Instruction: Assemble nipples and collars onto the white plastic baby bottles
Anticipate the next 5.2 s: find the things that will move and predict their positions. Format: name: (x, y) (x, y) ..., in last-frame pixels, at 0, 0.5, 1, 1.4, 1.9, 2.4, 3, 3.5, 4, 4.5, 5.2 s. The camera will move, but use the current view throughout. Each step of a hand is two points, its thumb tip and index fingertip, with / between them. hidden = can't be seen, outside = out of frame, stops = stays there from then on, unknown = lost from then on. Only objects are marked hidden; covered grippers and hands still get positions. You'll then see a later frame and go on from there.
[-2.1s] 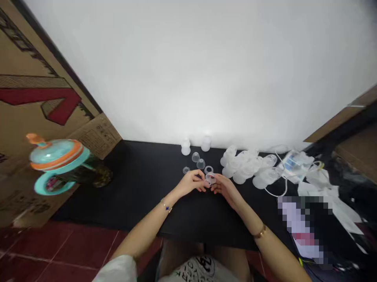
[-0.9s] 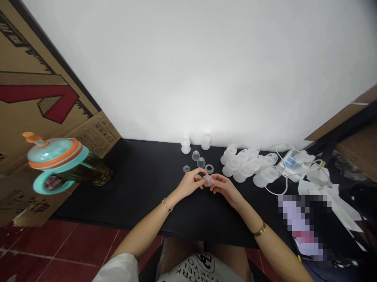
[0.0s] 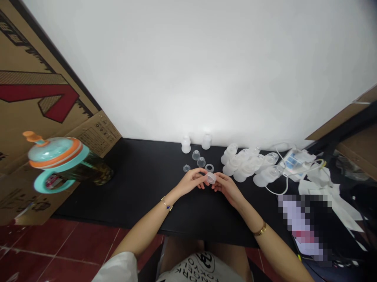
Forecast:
right hand: (214, 175)/(211, 178) (214, 175)/(212, 178) (214, 175)/(212, 178) (215, 173)/(211, 172) (211, 179)/(209, 176) (213, 177)/(210, 175) (212, 178)/(210, 175) (212, 178)/(209, 175) (212, 178)/(210, 175) (212, 177)/(211, 175) (209, 181)/(211, 186)

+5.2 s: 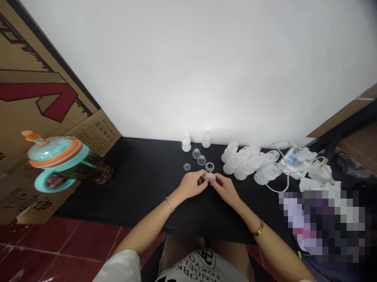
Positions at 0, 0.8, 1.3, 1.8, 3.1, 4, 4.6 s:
left hand: (207, 181)/(208, 179) (207, 181)/(208, 180) (207, 182)/(204, 183) stops

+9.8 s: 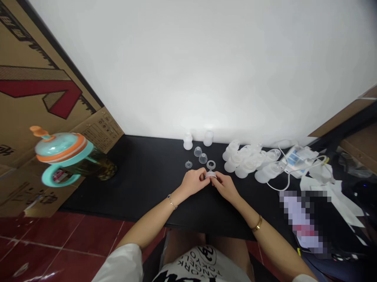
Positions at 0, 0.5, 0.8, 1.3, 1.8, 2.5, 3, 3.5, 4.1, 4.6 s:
left hand: (208, 178)/(205, 180) (208, 177)/(205, 179) (208, 177)/(205, 179) (208, 177)/(205, 180) (208, 177)/(205, 180) (211, 174)/(209, 173) (211, 174)/(208, 173) (208, 173)/(209, 170) (209, 174)/(210, 168) (209, 174)/(209, 172)
right hand: (211, 177)/(213, 184) (211, 176)/(215, 185) (211, 176)/(215, 185) (211, 176)/(215, 185) (211, 176)/(216, 186) (212, 175)/(215, 185) (211, 174)/(215, 186) (211, 175)/(210, 168) stops

